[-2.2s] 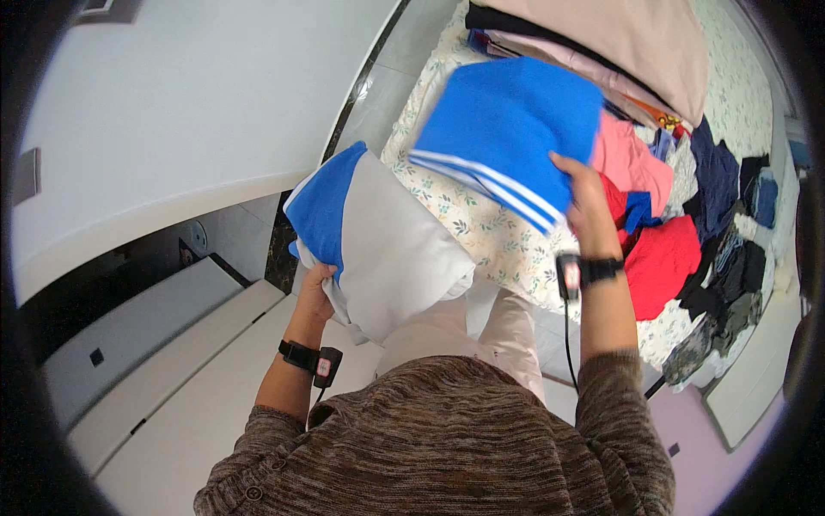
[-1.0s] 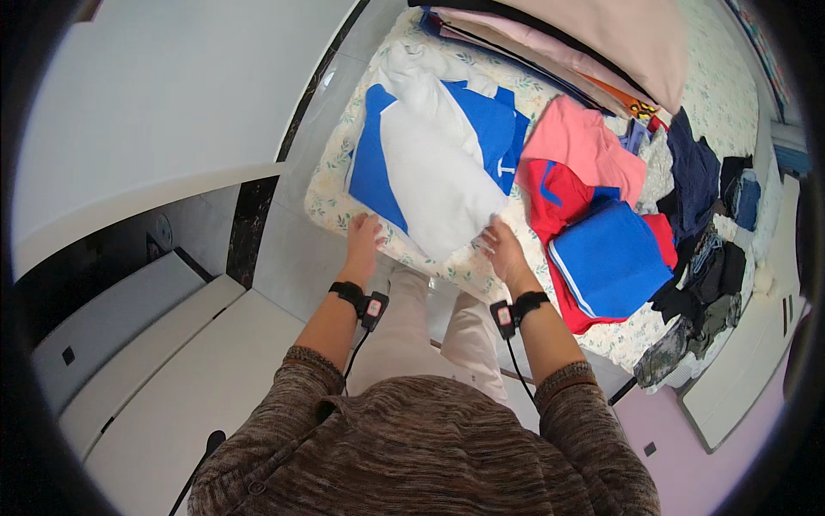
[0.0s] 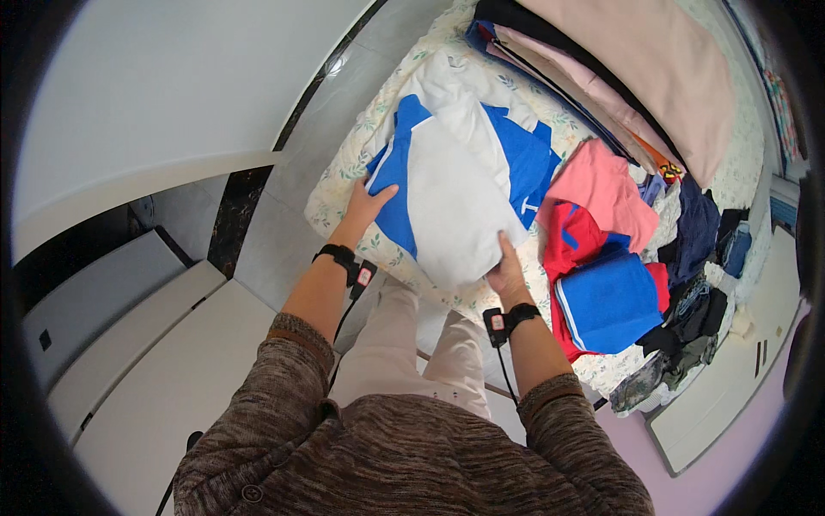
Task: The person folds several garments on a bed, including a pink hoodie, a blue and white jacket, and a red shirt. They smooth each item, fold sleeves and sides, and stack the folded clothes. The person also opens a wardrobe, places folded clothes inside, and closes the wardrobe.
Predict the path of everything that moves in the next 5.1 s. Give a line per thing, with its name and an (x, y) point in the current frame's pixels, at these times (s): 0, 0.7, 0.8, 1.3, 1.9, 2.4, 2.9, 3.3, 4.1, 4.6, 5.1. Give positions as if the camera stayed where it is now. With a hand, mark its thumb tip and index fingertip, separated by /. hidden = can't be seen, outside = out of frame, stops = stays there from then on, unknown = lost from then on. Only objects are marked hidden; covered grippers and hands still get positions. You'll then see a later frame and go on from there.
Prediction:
folded blue pants with white stripes: (610, 303) (610, 303) (610, 303) (610, 303) (610, 303) (610, 303) (610, 303) (610, 303) (610, 303) (617, 306) (622, 324)
blue and white jacket: (445, 196) (437, 209) (459, 164) (479, 129) (481, 165) (457, 171) (488, 131) (467, 146) (497, 162) stops
left hand: (394, 186)/(368, 176) (348, 232)/(355, 212) (367, 183)/(377, 166) (407, 141)/(407, 144) (449, 122)/(448, 113) (383, 188)/(396, 192) (377, 110)/(390, 96) (405, 136)/(405, 136) (495, 159)/(498, 120) (588, 277)/(591, 247) (603, 277)/(596, 255)
right hand: (500, 233)/(495, 225) (507, 249)/(510, 226) (538, 203)/(535, 189) (525, 168)/(521, 164) (541, 200)/(516, 193) (512, 206)/(526, 209) (562, 197)/(558, 174) (511, 196)/(519, 194) (528, 300)/(535, 293) (603, 334)/(615, 341) (615, 354)/(617, 340)

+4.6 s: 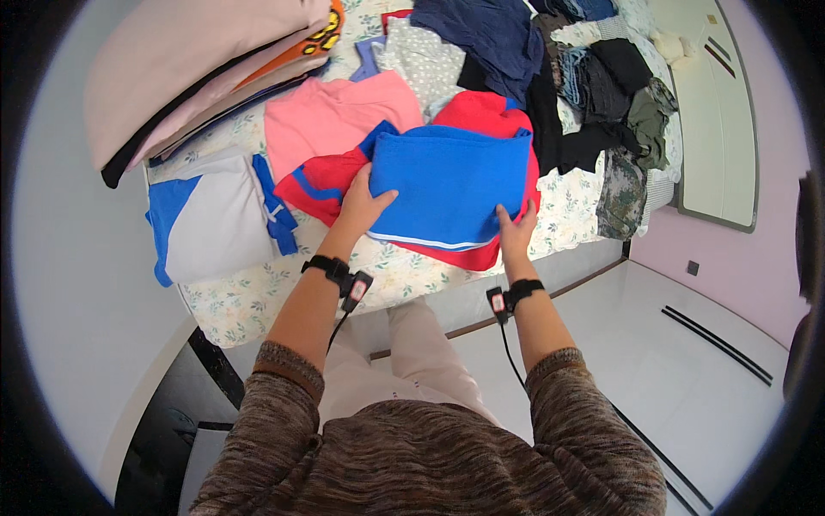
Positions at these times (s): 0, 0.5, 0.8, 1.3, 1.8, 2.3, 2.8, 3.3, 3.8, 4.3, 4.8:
folded blue pants with white stripes: (447, 184) (461, 200) (453, 229) (194, 270) (206, 223) (200, 228) (204, 219) stops
red shirt with blue collar: (325, 184) (325, 184) (325, 184) (325, 184) (325, 184) (325, 184) (325, 184) (345, 199) (481, 255) (481, 255) (441, 233)
red garment with blue trim: (487, 116) (487, 116) (487, 116) (487, 116) (487, 116) (487, 116) (487, 116) (487, 116) (491, 157) (603, 161) (585, 159)
left hand: (394, 192)/(375, 165) (397, 181)/(388, 166) (389, 211)/(393, 200) (151, 265)/(162, 246) (171, 239)/(172, 237) (176, 237)/(152, 223) (201, 211)/(182, 189) (196, 214)/(176, 193) (349, 280)/(344, 260) (365, 246)/(357, 233) (338, 202)/(340, 207)
right hand: (498, 208)/(526, 198) (510, 224)/(506, 204) (502, 264)/(502, 237) (299, 249)/(306, 207) (257, 227)/(270, 214) (256, 251)/(260, 212) (258, 251)/(251, 212) (388, 171)/(404, 164) (475, 194)/(484, 189) (662, 162)/(660, 165) (555, 243)/(565, 225)

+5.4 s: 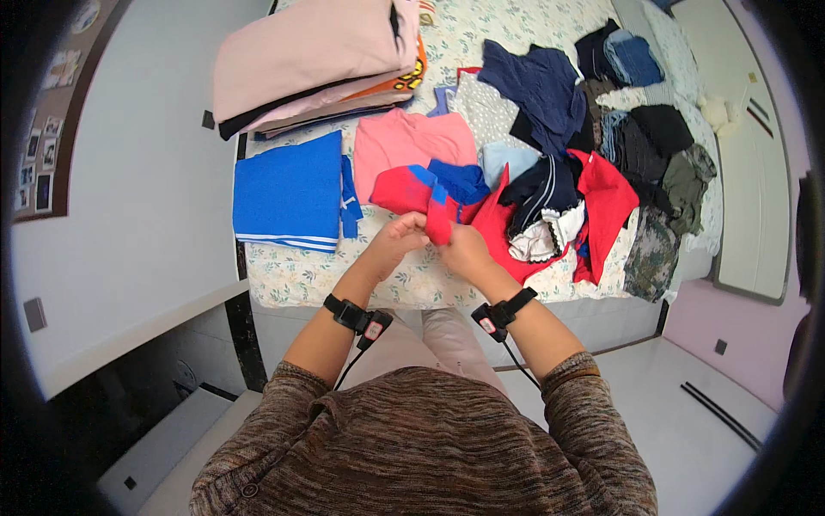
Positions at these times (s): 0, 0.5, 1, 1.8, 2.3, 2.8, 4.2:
red shirt with blue collar: (445, 206) (406, 202) (321, 311) (336, 378) (318, 360) (347, 356) (377, 189)
left hand: (425, 240)/(435, 221) (377, 240)/(410, 244) (263, 217)/(283, 214) (256, 237)/(285, 228) (177, 220)/(203, 203) (219, 211)/(247, 199) (128, 116)/(134, 85)
right hand: (432, 240)/(438, 228) (605, 180)/(554, 114) (556, 257)/(558, 227) (597, 257)/(580, 249) (622, 242)/(590, 232) (671, 243)/(635, 217) (730, 208)/(724, 157)

